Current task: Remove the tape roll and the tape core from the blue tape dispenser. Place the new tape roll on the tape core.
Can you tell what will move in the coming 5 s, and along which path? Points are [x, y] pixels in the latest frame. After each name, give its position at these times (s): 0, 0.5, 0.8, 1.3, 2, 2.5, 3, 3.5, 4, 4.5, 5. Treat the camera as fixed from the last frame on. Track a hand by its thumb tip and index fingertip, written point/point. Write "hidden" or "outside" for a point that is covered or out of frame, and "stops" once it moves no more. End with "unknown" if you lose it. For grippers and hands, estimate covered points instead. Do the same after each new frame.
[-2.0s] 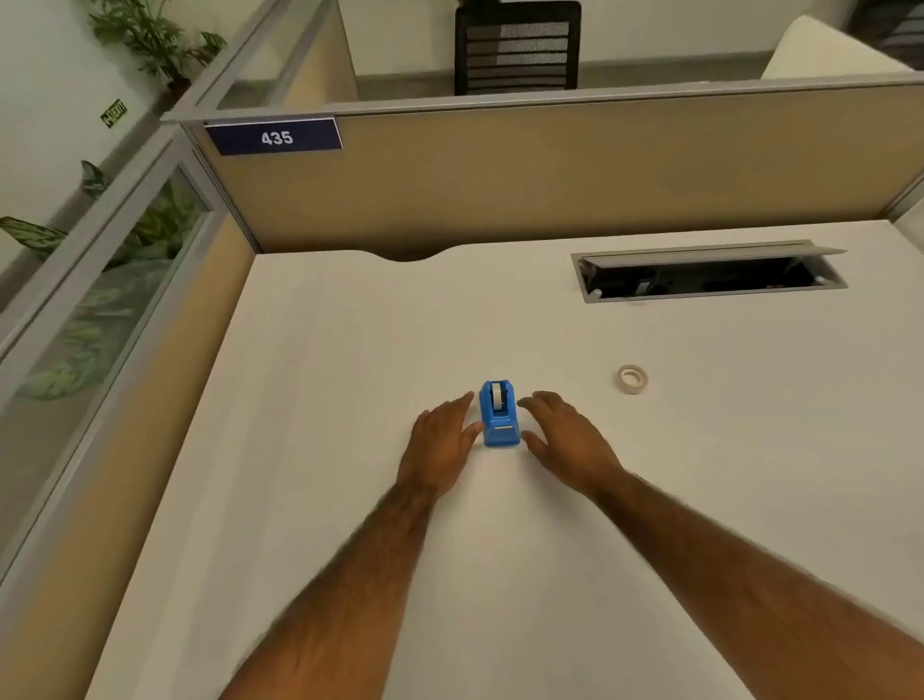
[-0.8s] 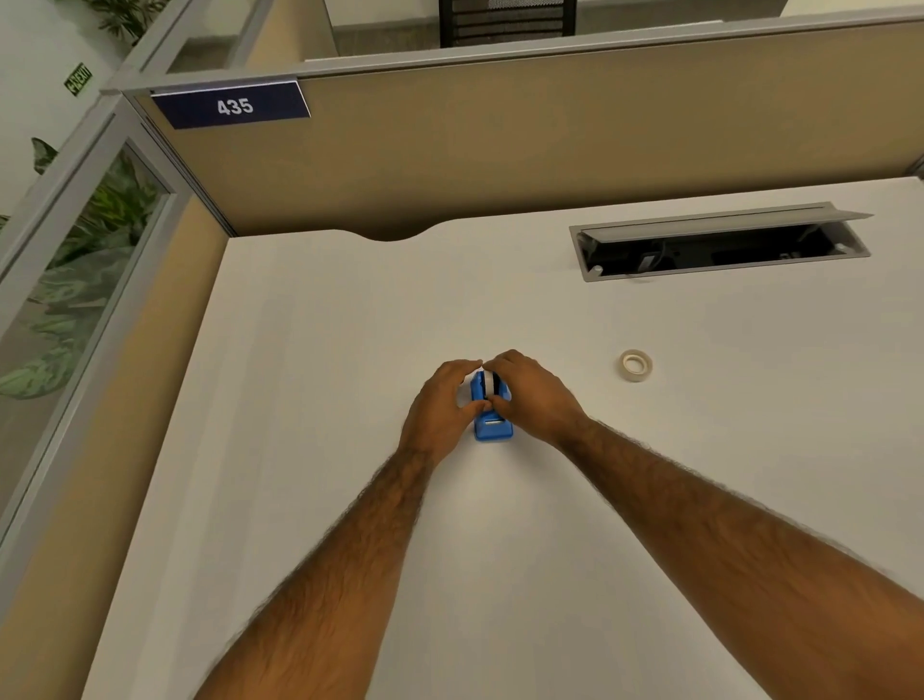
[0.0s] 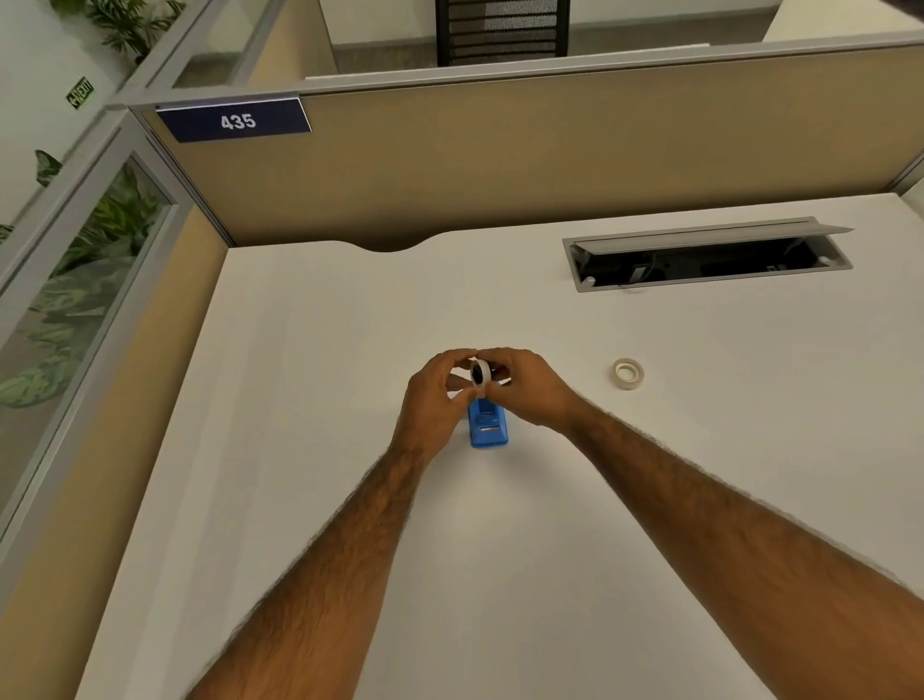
white tape roll: [482, 375] [478, 360] [483, 344] [477, 324] stops
beige tape roll: [625, 372] [625, 372] [625, 372] [625, 372] [625, 372] [625, 372] [623, 368] [610, 376] [497, 362] [489, 362] [486, 370]
black tape core: [478, 375] [472, 360] [477, 347] [505, 351] [496, 358] [489, 367] [474, 366] [469, 368] [484, 364] stops
left hand: [480, 388]/[474, 356] [485, 371]/[476, 350] [487, 360]/[481, 341] [490, 334]/[476, 309] [475, 326]/[467, 311] [483, 364]/[488, 368] [466, 366]/[468, 365] [460, 369]/[463, 366] [473, 367]/[475, 361] [475, 365]/[476, 358] [479, 373]/[479, 364]
right hand: [484, 384]/[468, 368] [488, 355]/[483, 350] [493, 348]/[485, 340] [516, 353]/[513, 344] [502, 362]/[500, 352] [492, 370]/[492, 361] [627, 372]/[625, 349] [607, 387]/[603, 364] [497, 378]/[495, 341] [488, 379]/[487, 341] [486, 385]/[482, 348]

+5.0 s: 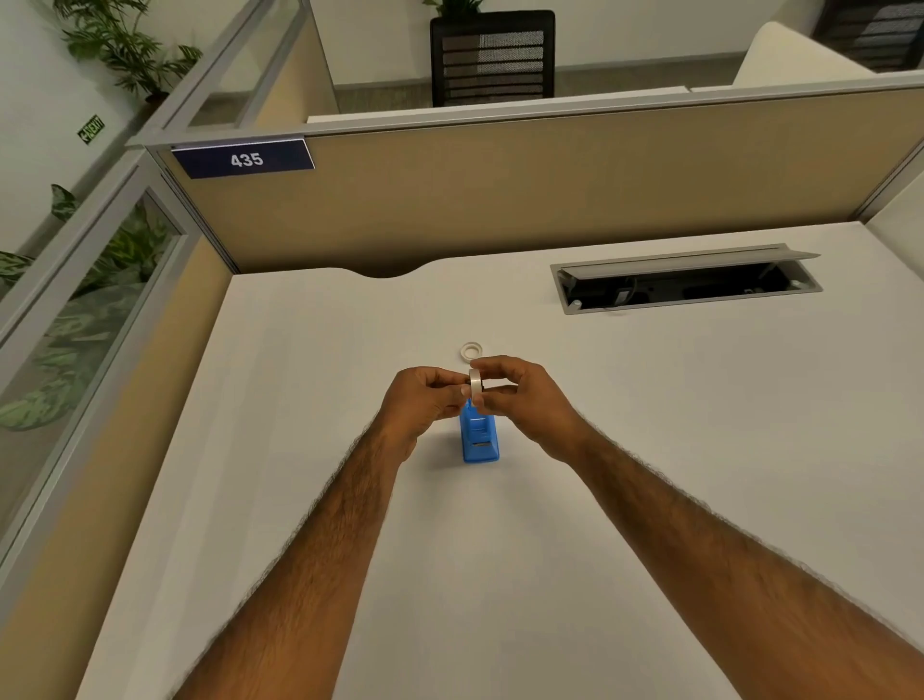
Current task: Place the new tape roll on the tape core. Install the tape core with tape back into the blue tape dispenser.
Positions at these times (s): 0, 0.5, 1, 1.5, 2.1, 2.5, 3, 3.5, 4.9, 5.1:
beige tape roll: [476, 387] [473, 398] [478, 404] stops
black tape core: [471, 385] [468, 397] [471, 402] [473, 406] hidden hidden hidden hidden hidden hidden
left hand: [469, 390]/[470, 381] [472, 398]/[467, 392] [471, 406]/[462, 395] [472, 419]/[462, 389] [466, 418]/[460, 391] [480, 426]/[467, 396] [480, 422]/[468, 397] [481, 429]/[468, 398] stops
right hand: [476, 401]/[472, 366] [475, 417]/[469, 383] [477, 423]/[473, 389] [475, 427]/[474, 393] [479, 429]/[479, 385] [493, 410]/[485, 390] [478, 409]/[476, 401] [477, 412]/[474, 400] [481, 405]/[485, 401] [479, 395]/[484, 396]

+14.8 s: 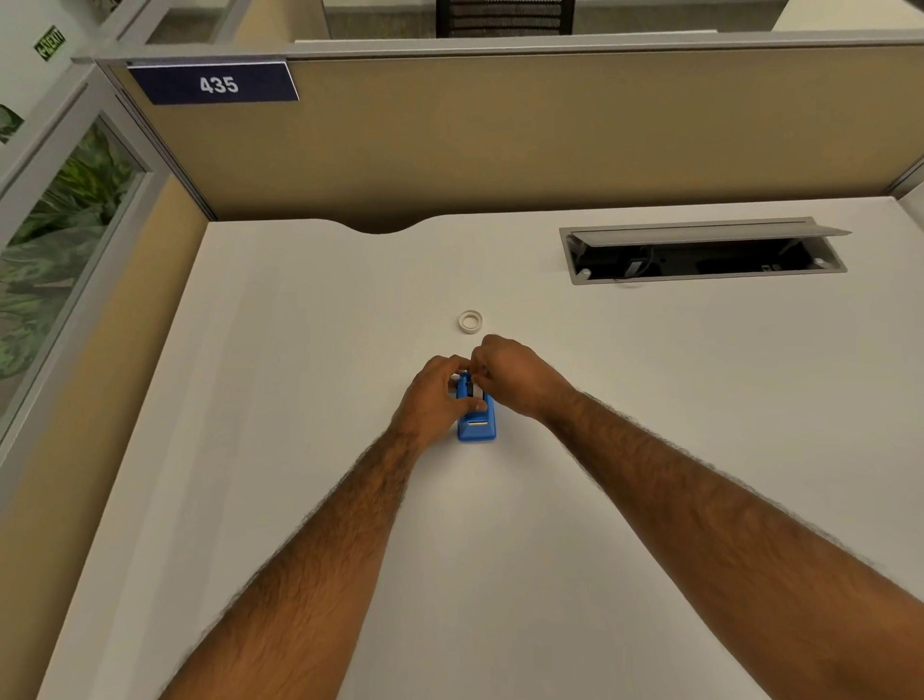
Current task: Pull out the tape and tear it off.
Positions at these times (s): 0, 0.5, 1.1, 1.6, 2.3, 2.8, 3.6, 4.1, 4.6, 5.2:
left hand: [486, 407]/[468, 372] [486, 406]/[468, 371] [451, 384]/[472, 362] [468, 377]/[475, 368] [453, 390]/[473, 370] [473, 437]/[470, 367] stops
right hand: [482, 367]/[482, 376] [479, 365]/[477, 371] [482, 383]/[480, 392] [512, 405]/[503, 420] [481, 403]/[479, 406] [485, 408]/[477, 409] [486, 441]/[478, 440] stops

